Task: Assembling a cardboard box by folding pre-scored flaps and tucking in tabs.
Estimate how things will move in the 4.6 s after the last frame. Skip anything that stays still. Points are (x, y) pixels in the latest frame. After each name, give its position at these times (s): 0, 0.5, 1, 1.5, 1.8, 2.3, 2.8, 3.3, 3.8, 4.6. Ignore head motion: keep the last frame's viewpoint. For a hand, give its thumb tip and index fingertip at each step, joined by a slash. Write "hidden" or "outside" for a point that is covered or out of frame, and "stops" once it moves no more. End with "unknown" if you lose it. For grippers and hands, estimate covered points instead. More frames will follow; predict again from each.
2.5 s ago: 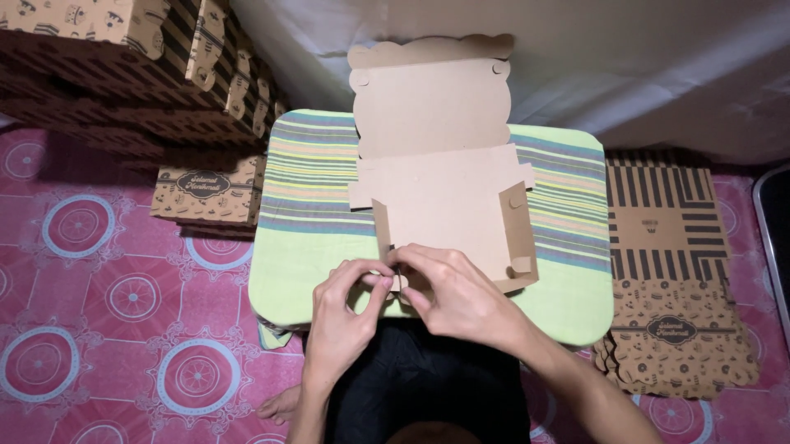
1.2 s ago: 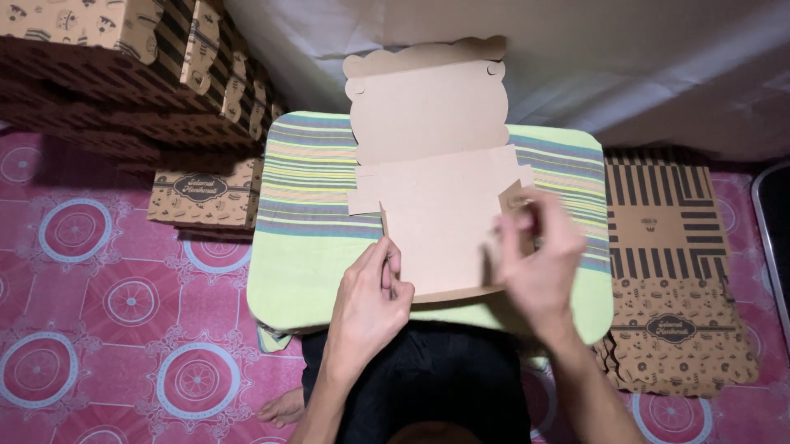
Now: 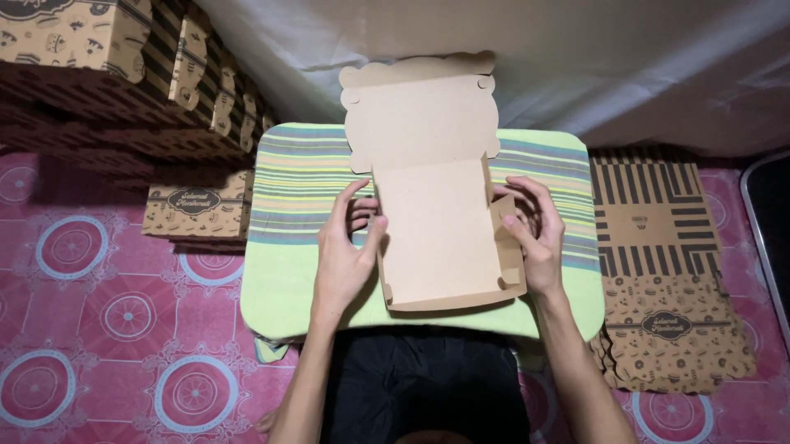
brown cardboard box with scalloped lid: (432, 185) (432, 188) (446, 204) (438, 173) (439, 176) (447, 199) (448, 201) (445, 179) stops
left hand: (382, 217)/(368, 182) (368, 226)/(373, 191) (363, 233)/(372, 196) (386, 171)/(375, 151) (375, 182)/(377, 170) (379, 208)/(387, 200) (389, 199)/(410, 186) (382, 179)/(361, 143) (456, 205)/(481, 174) (497, 184)/(498, 186)
right hand: (502, 214)/(507, 177) (512, 215)/(509, 188) (522, 226)/(533, 199) (499, 182)/(504, 160) (503, 181)/(505, 163) (519, 186)/(517, 170) (502, 184)/(509, 182) (504, 182)/(508, 177) (498, 187)/(502, 173) (507, 186)/(511, 171)

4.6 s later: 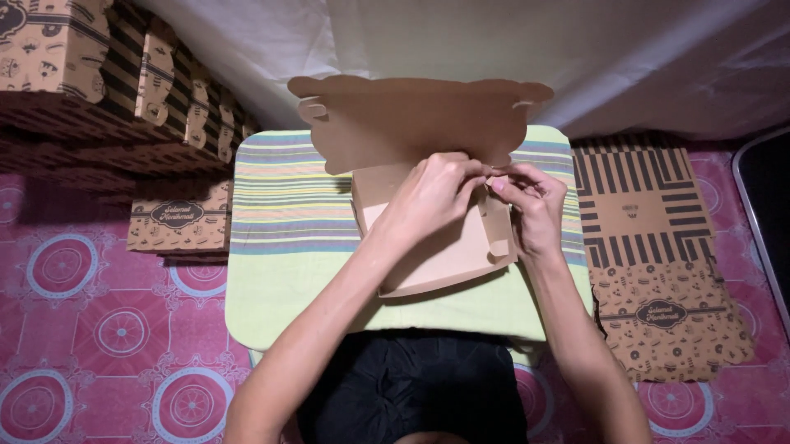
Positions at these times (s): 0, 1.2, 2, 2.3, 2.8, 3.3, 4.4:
right hand: (490, 182)/(494, 166) (489, 191)/(493, 178) (487, 190)/(493, 177) (492, 194)/(498, 180) (484, 197)/(493, 182) (489, 199)/(497, 185) (495, 183)/(506, 173)

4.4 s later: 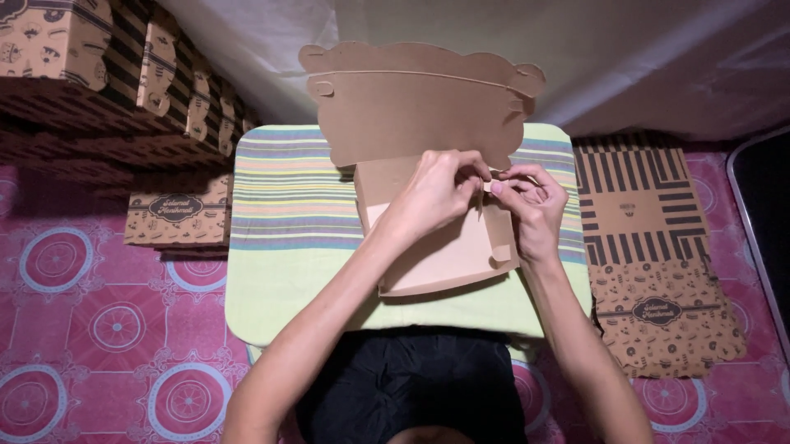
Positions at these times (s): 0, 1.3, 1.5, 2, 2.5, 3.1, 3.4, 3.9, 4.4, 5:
brown cardboard box with scalloped lid: (426, 166) (423, 171) (423, 171) (424, 167) (425, 168) (427, 166) (431, 166) (438, 172) (436, 178) (437, 196)
left hand: (476, 185)/(484, 182) (468, 187)/(482, 174) (466, 186)/(467, 166) (469, 186)/(454, 170) (463, 191)/(452, 178) (468, 187)/(458, 176) (465, 188)/(459, 176) (471, 200)/(469, 185) (468, 200)/(478, 201) (367, 239)/(350, 215)
right hand: (495, 182)/(506, 172) (488, 182)/(494, 176) (484, 182)/(488, 180) (478, 179)/(495, 184) (482, 183)/(489, 187) (481, 189)/(485, 191) (486, 194)/(492, 199) (489, 200)/(499, 203) (489, 201)/(499, 192) (494, 201)/(503, 197)

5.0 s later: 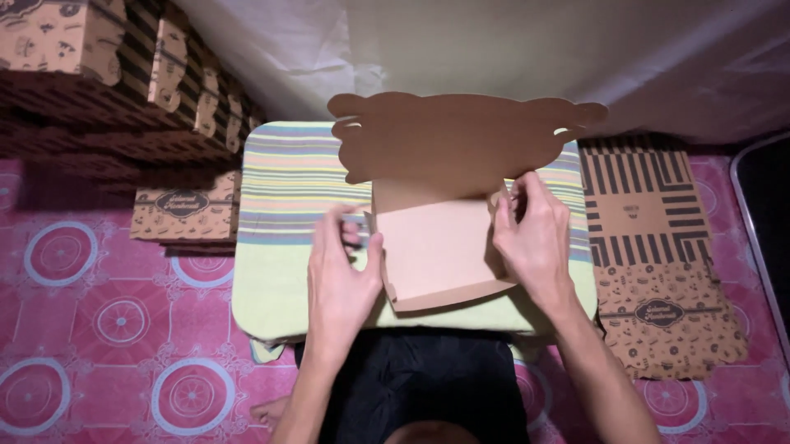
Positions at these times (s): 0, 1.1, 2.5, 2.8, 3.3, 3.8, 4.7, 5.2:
left hand: (379, 236)/(361, 212) (364, 231)/(365, 201) (382, 225)/(378, 213) (385, 225)/(379, 212) (385, 227)/(379, 215) (384, 225)/(377, 213) stops
right hand: (504, 201)/(513, 196) (387, 216)/(375, 218) (390, 217)/(382, 223) (393, 218)/(382, 223) (393, 221)/(382, 219) stops

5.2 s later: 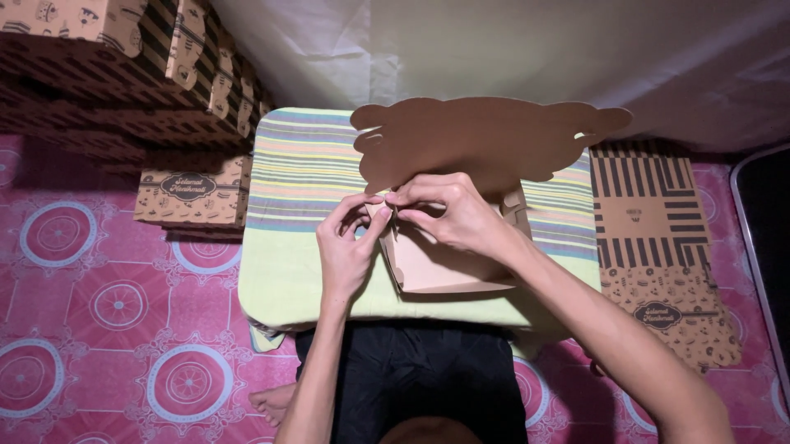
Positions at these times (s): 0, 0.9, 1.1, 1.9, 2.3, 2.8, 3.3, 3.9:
left hand: (392, 211)/(386, 198) (400, 217)/(393, 206) (399, 217)/(394, 204) (407, 223)/(392, 207) (403, 227)/(388, 208) stops
right hand: (398, 214)/(396, 208) (400, 215)/(398, 206) (400, 217)/(397, 211) (409, 208)/(416, 189) (406, 213)/(399, 204) (405, 218)/(391, 209) stops

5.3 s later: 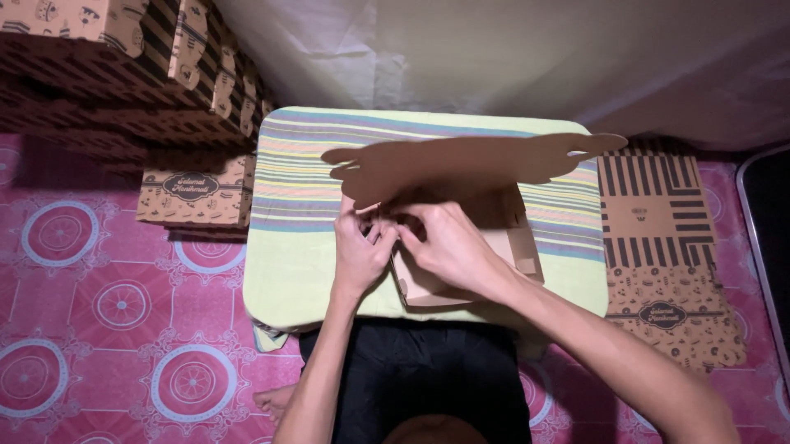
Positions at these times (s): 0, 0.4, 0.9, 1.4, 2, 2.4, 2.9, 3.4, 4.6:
brown cardboard box with scalloped lid: (457, 210) (431, 199) (418, 160) (432, 184) (440, 186) (439, 187) (441, 182) stops
left hand: (391, 228)/(368, 173) (376, 223)/(374, 222) (421, 245)/(417, 245) (362, 282)/(346, 249) (346, 299)/(347, 276) (369, 301)/(375, 283) (373, 276)/(375, 253) (376, 260)/(382, 239) (487, 286)/(486, 265)
right hand: (403, 231)/(396, 223) (510, 232)/(560, 201) (510, 194)/(588, 114) (453, 149)/(463, 72) (510, 283)/(521, 250) (492, 308)/(496, 289) (495, 275)/(494, 258) (496, 259)/(508, 248) (497, 261)/(501, 242)

